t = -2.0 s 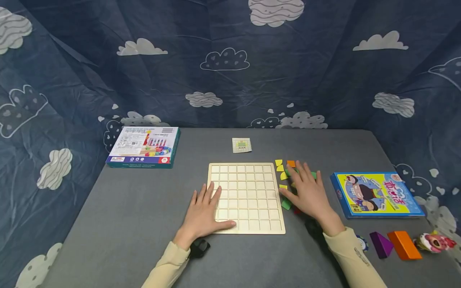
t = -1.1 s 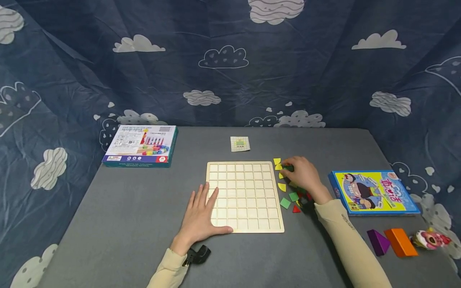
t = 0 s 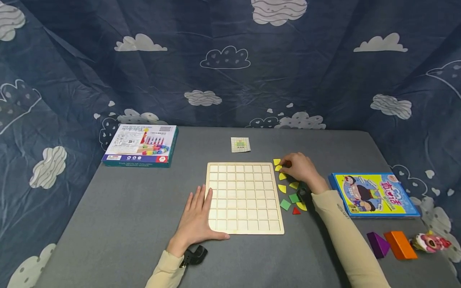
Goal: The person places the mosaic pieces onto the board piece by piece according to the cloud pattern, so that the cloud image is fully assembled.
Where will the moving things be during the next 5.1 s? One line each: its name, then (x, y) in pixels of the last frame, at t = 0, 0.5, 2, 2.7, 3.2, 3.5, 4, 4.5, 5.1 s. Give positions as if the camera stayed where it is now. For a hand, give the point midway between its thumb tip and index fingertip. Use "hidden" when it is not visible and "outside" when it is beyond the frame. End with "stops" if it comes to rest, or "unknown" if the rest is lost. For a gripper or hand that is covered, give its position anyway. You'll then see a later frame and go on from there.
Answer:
yellow quarter-circle tile: (278, 168) (279, 167) (248, 171) (233, 175) stops
right hand: (286, 167) (286, 167) (255, 170) (241, 173) (239, 174) (240, 174) (240, 174) (240, 173) (244, 173)

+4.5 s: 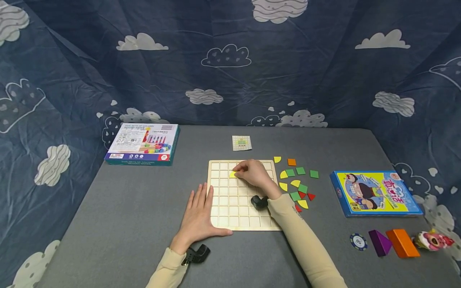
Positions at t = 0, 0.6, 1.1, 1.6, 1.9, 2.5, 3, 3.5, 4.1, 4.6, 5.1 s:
orange square tile: (292, 162) (292, 162) (291, 162) (291, 162) (291, 162) (292, 162) (288, 162) (264, 167) (246, 171) (242, 172) (241, 173)
right hand: (241, 172) (245, 171) (275, 160) (295, 158) (298, 160) (298, 163) (294, 163) (271, 168) (255, 169) (251, 169) (250, 170)

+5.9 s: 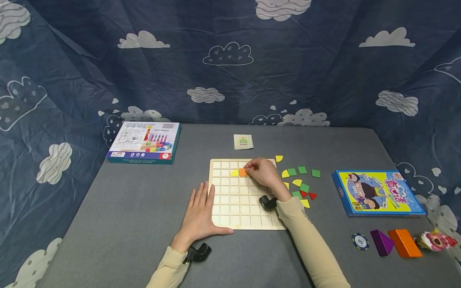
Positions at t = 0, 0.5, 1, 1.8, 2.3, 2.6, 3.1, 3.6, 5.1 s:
yellow quarter-circle tile: (297, 182) (297, 182) (297, 182) (297, 182) (297, 182) (296, 182) (296, 182) (295, 180) (271, 175)
right hand: (252, 169) (251, 170) (253, 170) (288, 173) (301, 180) (303, 181) (303, 181) (301, 180) (279, 175)

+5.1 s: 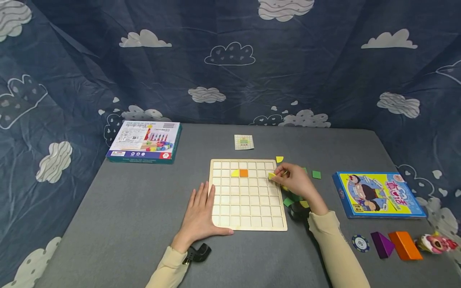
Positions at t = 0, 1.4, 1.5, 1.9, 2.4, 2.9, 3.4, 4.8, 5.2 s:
yellow quarter-circle tile: (272, 176) (252, 174) stops
right hand: (280, 176) (259, 172) (259, 172) (260, 174) (263, 175) (285, 169) (292, 172) stops

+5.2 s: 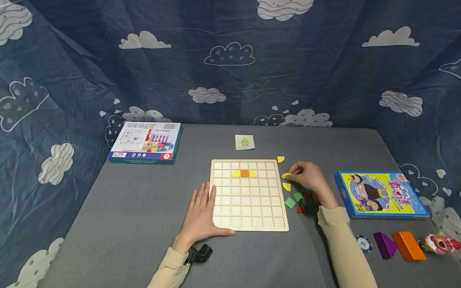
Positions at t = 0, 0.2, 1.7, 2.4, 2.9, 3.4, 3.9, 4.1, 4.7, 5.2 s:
yellow quarter-circle tile: (286, 175) (287, 175) (238, 177) (227, 182) stops
right hand: (294, 175) (295, 176) (247, 176) (236, 179) (236, 179) (235, 180) (235, 179) (235, 179) (253, 175) (290, 169)

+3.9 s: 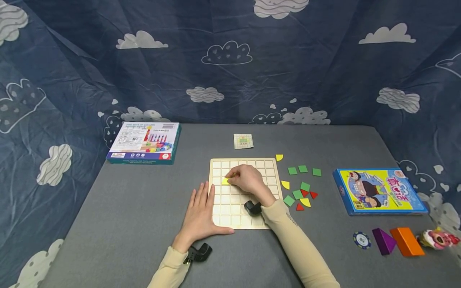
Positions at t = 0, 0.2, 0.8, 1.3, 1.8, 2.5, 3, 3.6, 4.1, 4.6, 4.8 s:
green square tile: (292, 170) (292, 170) (292, 170) (292, 171) (292, 171) (293, 172) (292, 174) (283, 170) (256, 175) (241, 177) (237, 179)
right hand: (233, 178) (234, 178) (252, 173) (289, 167) (298, 169) (299, 172) (299, 173) (287, 171) (262, 175) (249, 175) (246, 176)

